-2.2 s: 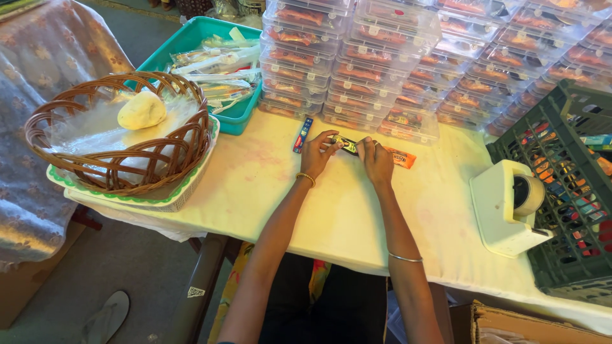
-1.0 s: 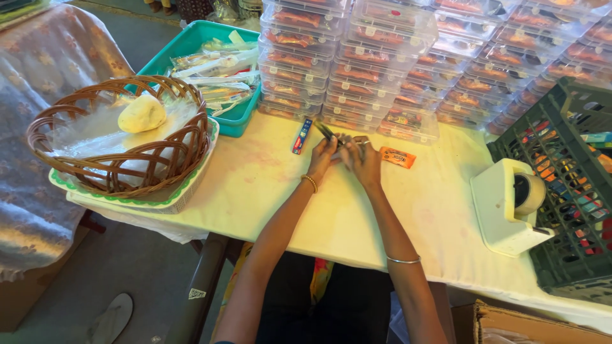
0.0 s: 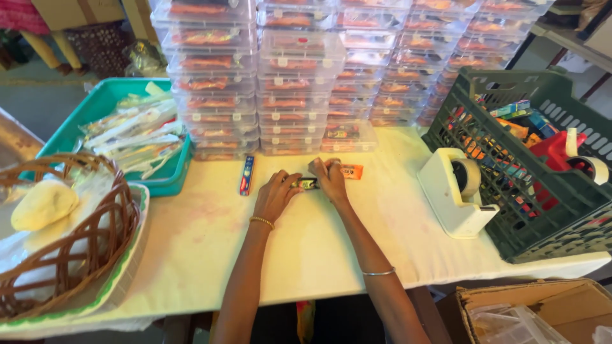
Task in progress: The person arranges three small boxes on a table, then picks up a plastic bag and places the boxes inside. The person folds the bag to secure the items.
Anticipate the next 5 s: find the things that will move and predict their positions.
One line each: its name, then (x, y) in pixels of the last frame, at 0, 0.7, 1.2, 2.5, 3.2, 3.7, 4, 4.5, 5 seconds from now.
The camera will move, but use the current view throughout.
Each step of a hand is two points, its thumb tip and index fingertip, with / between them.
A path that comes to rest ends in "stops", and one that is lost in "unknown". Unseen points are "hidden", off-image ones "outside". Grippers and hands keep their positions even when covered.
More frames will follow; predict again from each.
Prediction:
small dark bottle with green label: (306, 183) (292, 184) (270, 175) (288, 175) (304, 179) (292, 179) (286, 177) (286, 183) (268, 179)
folded brown cloth: (319, 169) (321, 168) (275, 178) (305, 173) (311, 177) (308, 180) (305, 184) (293, 189) (290, 189)
left hand: (303, 190)/(301, 177) (287, 190)/(280, 177) (276, 181)/(276, 174) (276, 171)/(273, 169) (298, 190)/(296, 171) (275, 169)/(279, 181) (268, 168)/(271, 163) (282, 180)/(284, 173) (248, 165)/(250, 163)
right hand: (316, 161)/(325, 166) (341, 162)/(330, 157) (274, 194)/(278, 168) (313, 158)/(308, 182) (316, 161)/(306, 162) (311, 160)/(306, 169) (301, 165)/(301, 190) (282, 201)/(293, 180) (277, 203)/(287, 184)

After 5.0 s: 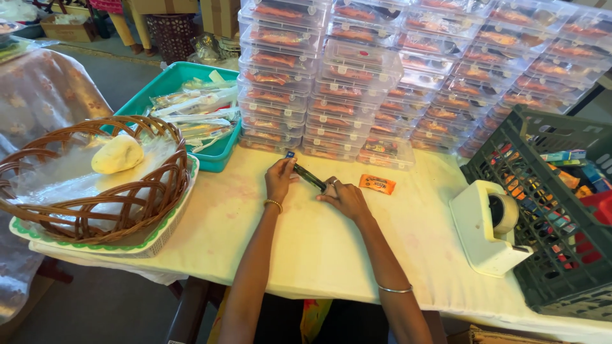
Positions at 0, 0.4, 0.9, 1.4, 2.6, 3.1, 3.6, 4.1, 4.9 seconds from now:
small dark bottle with green label: (309, 177) (326, 177) (330, 175) (309, 165) (327, 171) (292, 162) (288, 171) stops
orange soap packet: (377, 184) (377, 184) (377, 184) (377, 184) hidden hidden (338, 176) (325, 163) (311, 163)
folded brown cloth: (330, 189) (341, 186) (350, 178) (341, 183) (370, 173) (358, 180) (348, 180) (328, 176) (317, 180)
left hand: (294, 160)/(296, 159) (317, 170)/(320, 165) (318, 169)/(319, 165) (310, 167)/(316, 169) (327, 177)/(317, 170) (308, 172)/(307, 165) (332, 181)/(335, 177) (320, 173)/(327, 171) (292, 161)/(317, 157)
right hand: (316, 200)/(328, 185) (336, 177)/(336, 176) (351, 166)/(355, 173) (339, 172)/(343, 172) (375, 163)/(376, 174) (353, 186)/(369, 179) (344, 167)/(352, 167) (331, 178)/(342, 157) (322, 182)/(317, 164)

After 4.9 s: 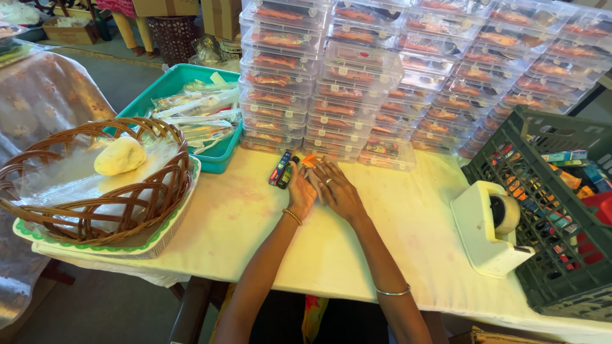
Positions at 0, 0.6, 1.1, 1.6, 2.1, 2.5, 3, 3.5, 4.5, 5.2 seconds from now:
orange soap packet: (311, 164) (321, 181) (329, 193) hidden hidden hidden (309, 171) (311, 164) hidden hidden
folded brown cloth: (317, 182) (324, 180) (332, 177) (323, 186) (321, 185) (320, 185) (316, 186) (312, 183) (320, 183) (316, 180)
left hand: (291, 162)/(316, 158) (312, 166)/(330, 166) (321, 170)/(338, 178) (310, 167)/(330, 171) (307, 167)/(328, 170) (308, 167)/(326, 167) (303, 164)/(323, 162) (294, 163)/(318, 159) (317, 173)/(328, 179) (319, 174)/(307, 159)
right hand: (321, 183)/(316, 165) (328, 178)/(331, 159) (337, 174)/(339, 161) (324, 183)/(326, 169) (322, 185)/(320, 169) (317, 185)/(315, 166) (317, 186)/(313, 168) (314, 186)/(311, 166) (320, 183)/(318, 163) (319, 183)/(327, 159)

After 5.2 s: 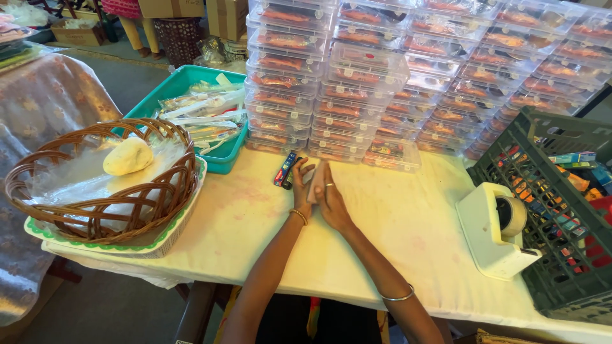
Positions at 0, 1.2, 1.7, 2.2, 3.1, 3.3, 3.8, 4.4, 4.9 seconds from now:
orange soap packet: hidden (335, 182) (326, 174) (318, 166) (326, 195) (332, 189) (319, 179) (304, 169) (300, 173)
folded brown cloth: (318, 182) (346, 178) (325, 181) (316, 184) (333, 183) (346, 182) (333, 183) (311, 185) (312, 188)
left hand: (321, 175)/(309, 160) (311, 168)/(340, 168) (314, 167)/(333, 166) (298, 164)/(321, 160) (320, 172)/(335, 175) (332, 179)/(339, 178) (316, 172)/(334, 177) (284, 163)/(307, 160) (287, 164)/(299, 159)
right hand: (321, 185)/(329, 160) (351, 173)/(351, 162) (325, 185)/(326, 164) (319, 187)/(317, 167) (334, 178)/(337, 160) (351, 171)/(361, 159) (328, 180)/(336, 176) (327, 196)/(309, 189) (327, 203)/(317, 197)

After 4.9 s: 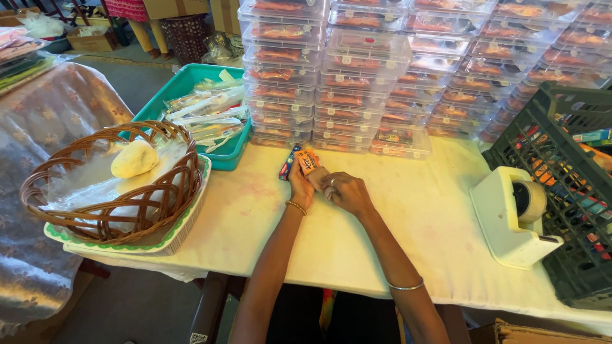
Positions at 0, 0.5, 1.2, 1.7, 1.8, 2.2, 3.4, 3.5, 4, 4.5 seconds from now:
orange soap packet: (308, 163) (329, 167) (331, 174) (335, 173) (331, 178) (322, 172) (312, 171) stops
folded brown cloth: (319, 179) (345, 165) (336, 168) (346, 162) (335, 167) (336, 173) (447, 178) stops
left hand: (295, 155)/(307, 150) (331, 175)/(327, 158) (339, 179)/(336, 156) (328, 166)/(330, 161) (327, 173)/(332, 168) (320, 162)/(326, 161) (162, 95)/(172, 76) (111, 93)/(111, 95) (75, 179)/(81, 155) (88, 160)/(81, 158)
right hand: (336, 193)/(325, 187) (355, 164)/(350, 156) (341, 165)/(338, 155) (355, 159)/(356, 153) (346, 161)/(346, 152) (339, 167)/(343, 167) (372, 166)/(391, 148) (372, 165)/(390, 156) (368, 168)/(386, 158) (366, 169)/(380, 155)

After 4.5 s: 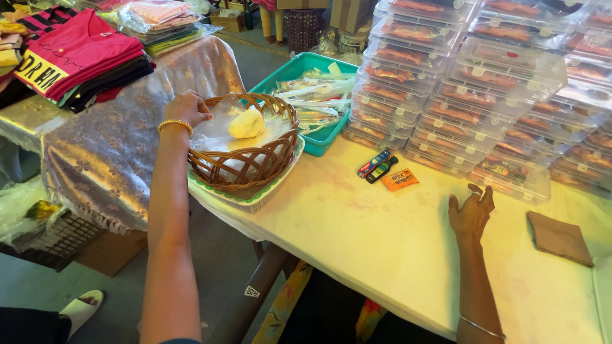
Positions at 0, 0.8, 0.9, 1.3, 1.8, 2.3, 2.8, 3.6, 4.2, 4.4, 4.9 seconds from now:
clear plastic bag: hidden (223, 110) (221, 111) (220, 102) (227, 122) (226, 120) (228, 121) (217, 91) (222, 52) (351, 68) (407, 177)
pale yellow stone: (247, 123) (247, 123) (247, 123) (247, 123) (247, 123) (248, 135) (240, 116) (239, 136) (234, 125) stops
left hand: (210, 117)/(206, 114) (218, 97)/(216, 95) (212, 105)/(213, 102) (209, 94)/(213, 85) (217, 115)/(215, 114) (218, 112)/(217, 113) (228, 141)/(213, 118) (207, 86)/(202, 85) (218, 71)/(223, 61) (335, 91)/(340, 82) (400, 164)/(401, 166)
right hand: (451, 197)/(472, 187) (446, 198)/(464, 187) (446, 199)/(464, 188) (446, 199)/(462, 187) (278, 111)/(278, 101) (261, 149)/(246, 126) (245, 132)/(242, 102) (249, 151)/(230, 125) (304, 107)/(308, 84) (352, 144)/(364, 123) (467, 182)/(431, 176)

